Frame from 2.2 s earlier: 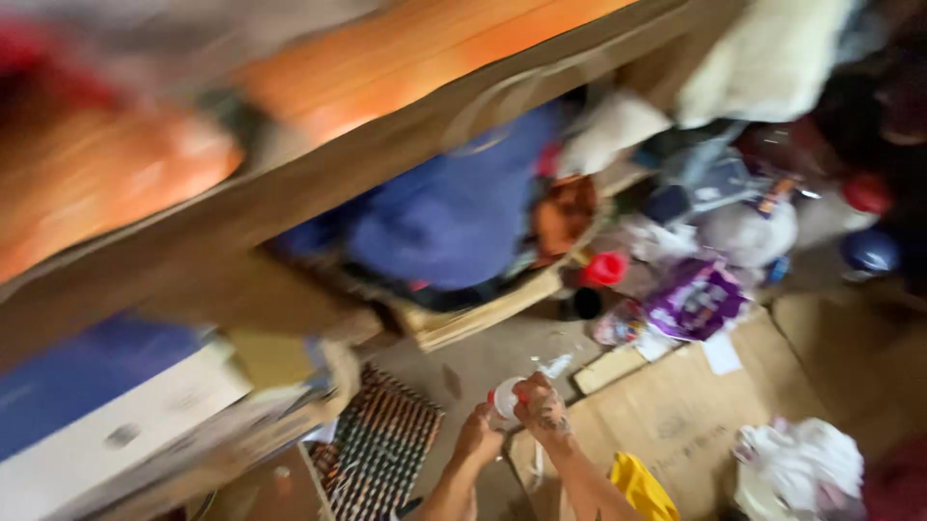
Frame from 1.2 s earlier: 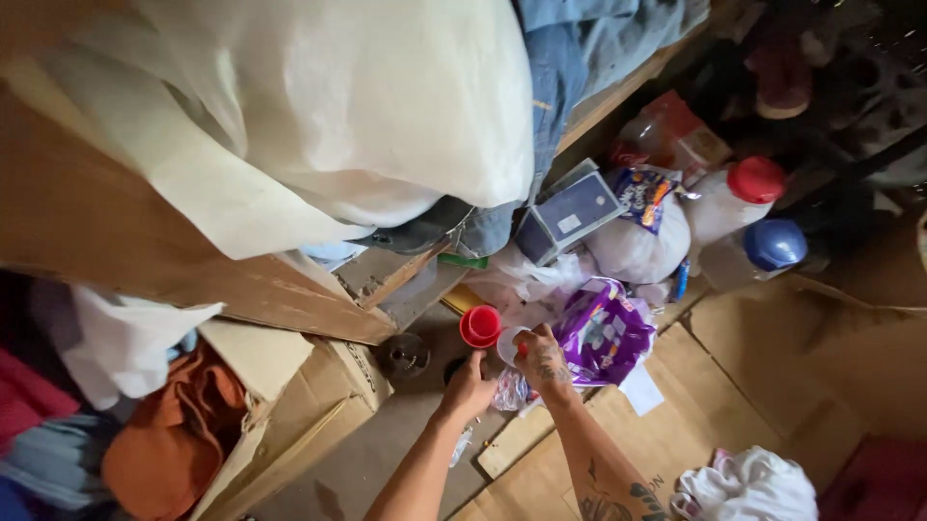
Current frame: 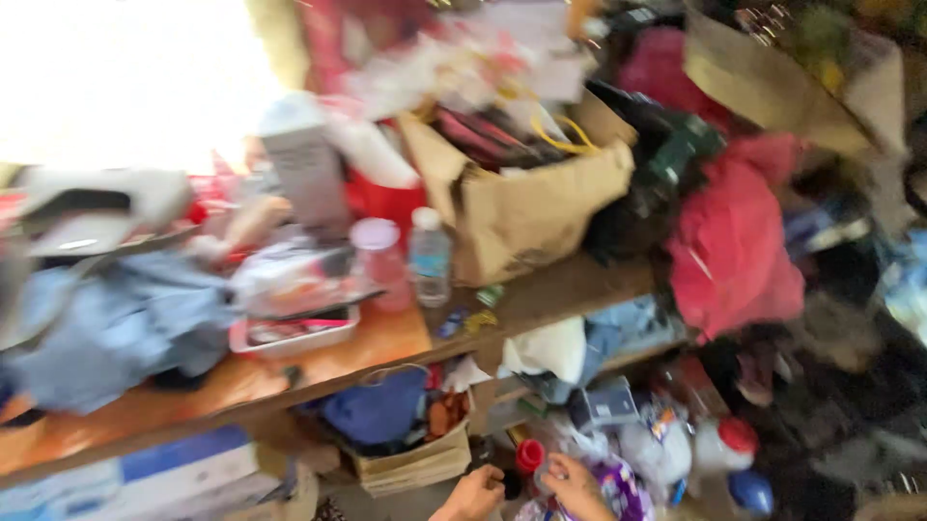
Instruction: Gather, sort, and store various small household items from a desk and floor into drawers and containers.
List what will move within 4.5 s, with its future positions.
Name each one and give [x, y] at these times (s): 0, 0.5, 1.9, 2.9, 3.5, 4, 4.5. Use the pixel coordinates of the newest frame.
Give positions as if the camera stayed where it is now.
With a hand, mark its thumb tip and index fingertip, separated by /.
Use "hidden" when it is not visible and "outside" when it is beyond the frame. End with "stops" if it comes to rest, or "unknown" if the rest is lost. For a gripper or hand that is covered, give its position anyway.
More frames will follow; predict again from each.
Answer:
light blue jeans: [116, 330] [116, 330] [146, 311] [171, 309] [211, 356] [257, 406] [171, 364]
left hand: [501, 488]/[501, 477] [390, 470]/[393, 449] [84, 316]/[77, 283] [124, 281]/[155, 288] [136, 316]/[177, 307] [217, 357]/[202, 309] [122, 281]/[114, 263]
right hand: [544, 477]/[552, 451] [411, 433]/[411, 415] [119, 333]/[133, 299] [171, 299]/[161, 285] [241, 380]/[270, 340] [182, 409]/[213, 376] [77, 384]/[100, 330]

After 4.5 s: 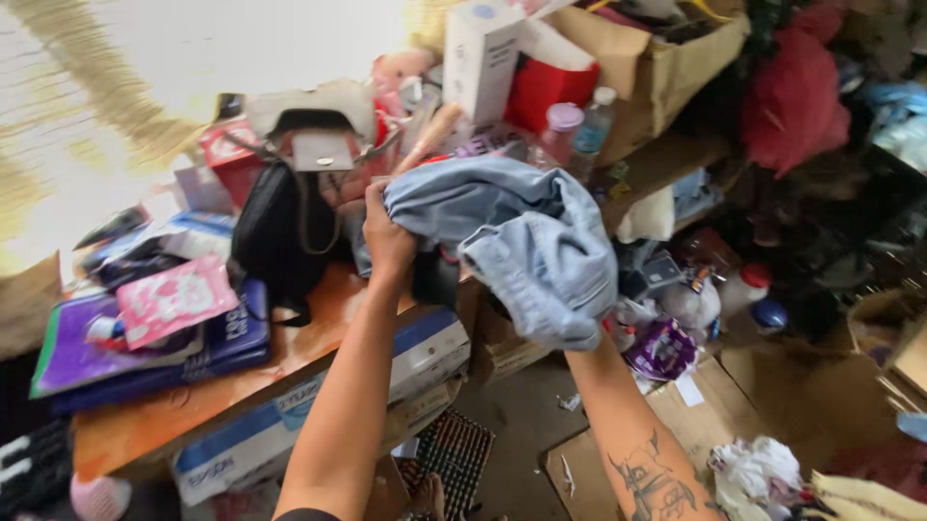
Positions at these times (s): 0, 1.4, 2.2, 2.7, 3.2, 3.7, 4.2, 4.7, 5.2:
light blue jeans: [521, 246] [754, 459] [672, 517] outside [644, 494] [652, 516] [655, 512] [686, 512] [649, 499]
left hand: [413, 200]/[394, 187] [634, 418]/[687, 324] [746, 448]/[739, 439] [711, 520]/[691, 474] [679, 397]/[700, 409] [625, 366]/[628, 373] [617, 371]/[615, 368] [630, 425]/[622, 410] outside
right hand: [529, 250]/[553, 202] [632, 433]/[654, 418] outside outside/[751, 516] outside outside outside outside [718, 520]/outside

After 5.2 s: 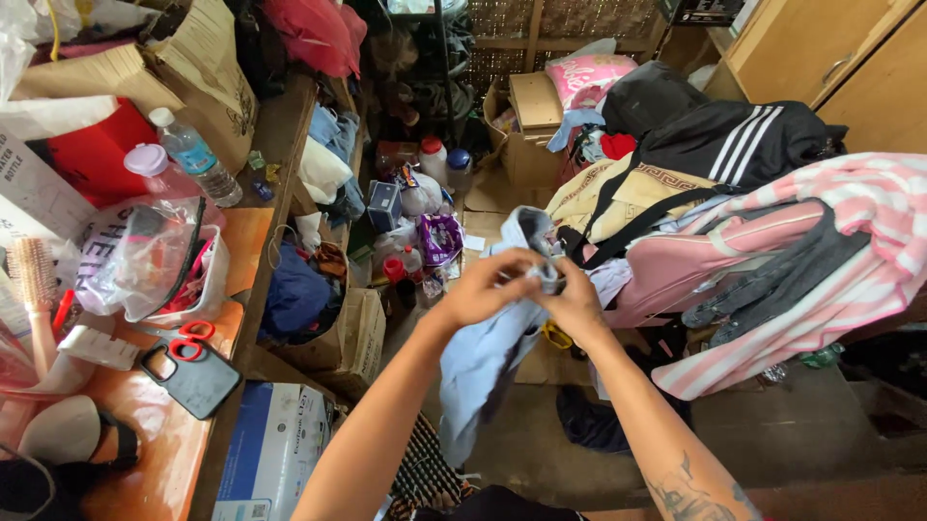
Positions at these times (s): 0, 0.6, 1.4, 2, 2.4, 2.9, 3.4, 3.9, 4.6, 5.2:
light blue jeans: [495, 336] [539, 314] [517, 297] [665, 165] [741, 95] [668, 189] [665, 193] [648, 208] [648, 208] hidden
left hand: [532, 289]/[534, 281] [492, 346]/[502, 322] [564, 228]/[542, 237] [591, 215]/[594, 186] [685, 98]/[689, 59] [687, 160]/[726, 107] [686, 171]/[720, 130] [654, 141]/[677, 105] [504, 197]/[497, 174] [370, 375]/[346, 362]
right hand: [530, 299]/[544, 274] [639, 240]/[634, 222] [543, 278]/[559, 253] [761, 124]/[749, 113] [891, 45]/[866, 41] [745, 130]/[808, 110] [722, 135]/[758, 135] [676, 122]/[707, 99] [557, 193]/[556, 162] [398, 329]/[369, 307]

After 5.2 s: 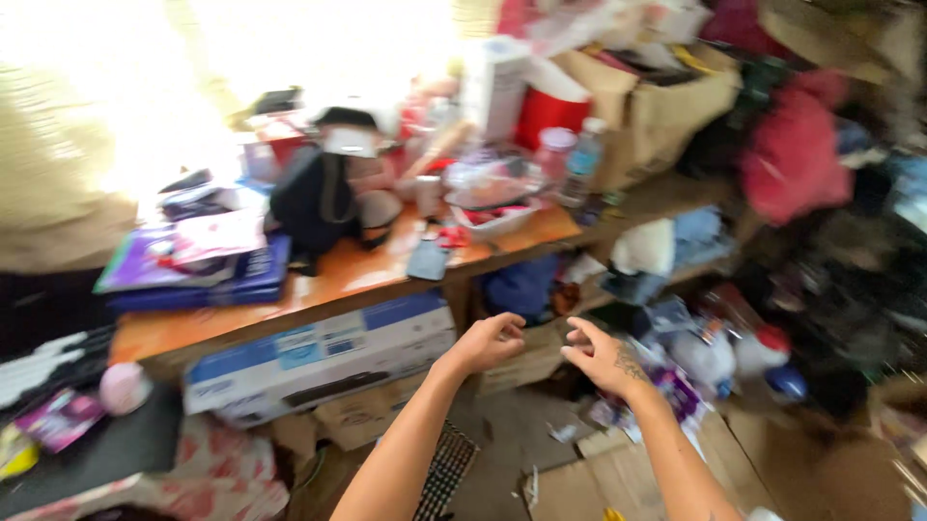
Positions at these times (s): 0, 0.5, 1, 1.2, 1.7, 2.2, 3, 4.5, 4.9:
red-handled scissors: [450, 234] [450, 234] [454, 251] [443, 250] [452, 247] [417, 252] [414, 265] [413, 245] [413, 245]
dark phone case: [427, 258] [427, 258] [420, 253] [420, 236] [417, 221] [423, 217] [421, 218] [427, 166] [427, 166]
white plastic tub of hair accessories: [495, 216] [495, 216] [495, 216] [495, 216] [495, 216] [495, 216] [495, 216] [492, 210] [493, 192]
left hand: [520, 346]/[522, 323] [384, 339]/[386, 326] [429, 287]/[418, 259] [436, 282]/[427, 246] [398, 253]/[405, 232] [405, 236]/[411, 244] [410, 250]/[411, 248] [461, 244]/[462, 232] [466, 233]/[451, 220]
right hand: [566, 353]/[571, 321] [422, 312]/[424, 303] [443, 264]/[439, 240] [432, 259]/[430, 245] [438, 237]/[440, 235] [401, 247]/[407, 238] [505, 207]/[497, 180] [504, 138]/[497, 140] [508, 126]/[502, 130]

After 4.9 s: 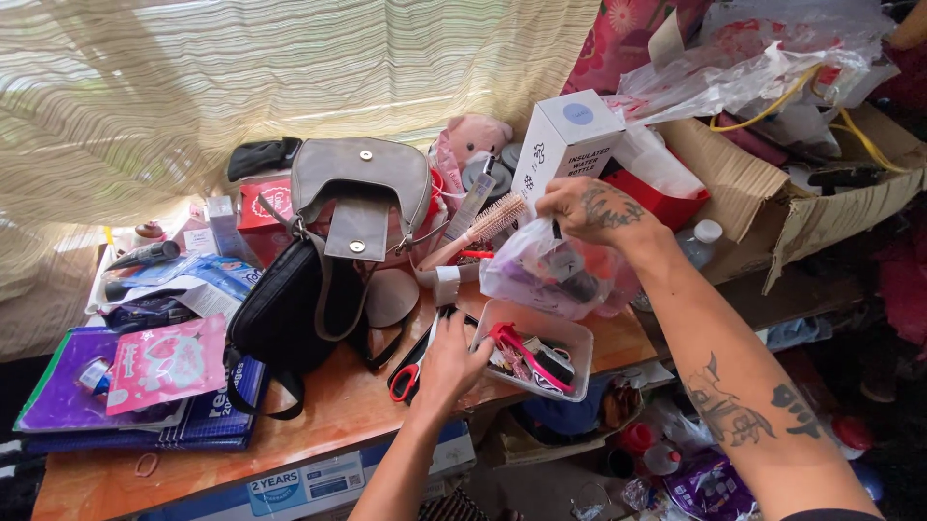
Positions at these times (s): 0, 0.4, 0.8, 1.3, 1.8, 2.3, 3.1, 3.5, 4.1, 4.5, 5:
red-handled scissors: [411, 372] [411, 372] [411, 372] [434, 329] [412, 329] [441, 343] [492, 356] [506, 336] [503, 326] stops
dark phone case: [429, 344] [429, 344] [429, 344] [429, 344] [439, 350] [510, 310] [530, 348] [513, 349] [494, 336] stops
clear plastic zip pouch: [550, 272] [552, 278] [524, 272] [523, 273] [529, 265] stops
small blue wrapper: [660, 322] [660, 322] [660, 322] [660, 322] [660, 322] [660, 322] [660, 322] [660, 322] [668, 319] [661, 323] [672, 377]
left hand: [488, 343]/[469, 316] [511, 308]/[497, 264] [499, 301]/[485, 298] [447, 358]/[428, 331] [405, 348]/[398, 343] [473, 338]/[468, 332] [535, 379]/[541, 351] [550, 365]/[550, 337] [531, 384]/[550, 371] [539, 378]/[557, 361] [667, 358]/[671, 333]
right hand: [556, 211]/[547, 214] [557, 240]/[527, 240] [511, 232]/[503, 235] [561, 267]/[550, 248] [560, 320]/[565, 297] [559, 325]/[566, 302] [566, 324]/[554, 324] [574, 328]/[560, 327] [656, 317]/[669, 318] [656, 330]/[673, 319] [690, 394]/[693, 386]

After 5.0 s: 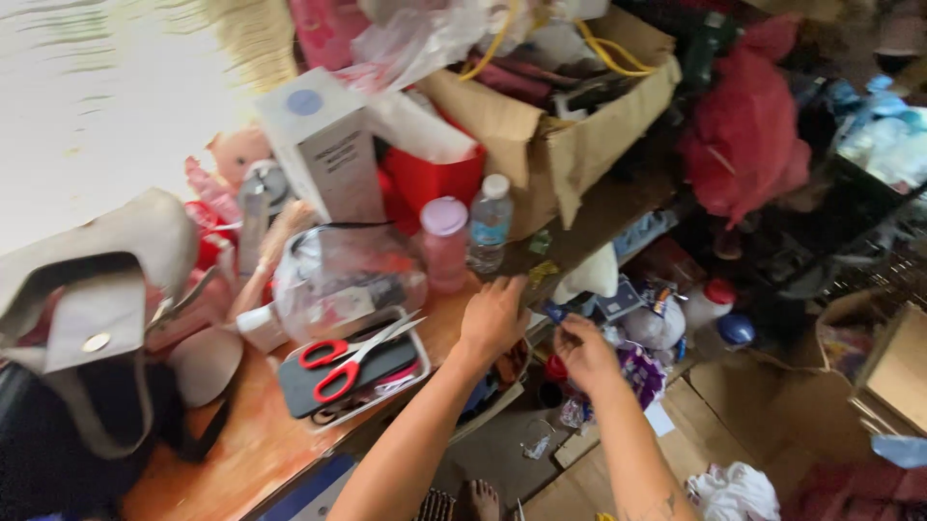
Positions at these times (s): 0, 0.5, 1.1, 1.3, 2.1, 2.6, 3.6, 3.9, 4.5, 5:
small blue wrapper: [555, 313] [584, 324] [569, 291] [580, 295] [699, 300] hidden hidden hidden hidden hidden
small gold wrapper: [543, 271] [541, 273] [551, 307] [566, 315] [674, 328] hidden hidden hidden hidden hidden
small green wrapper: [540, 242] [540, 242] [540, 242] [518, 240] [690, 311] [630, 344] hidden hidden hidden hidden
left hand: [526, 310]/[522, 285] [540, 287]/[532, 256] [531, 269]/[522, 251] [533, 263]/[524, 236] [674, 318]/[668, 313] [618, 345]/[620, 347] [625, 350]/[628, 347] [633, 329]/[635, 329] [529, 398]/[530, 388] [440, 492]/[445, 477]
right hand: [569, 325]/[571, 316] [576, 331]/[577, 318] [564, 296]/[562, 291] [577, 301]/[575, 298] [682, 309]/[678, 304] [632, 346]/[629, 341] [643, 353]/[634, 351] [650, 325]/[637, 322] [543, 379]/[526, 371] [470, 307]/[466, 294]

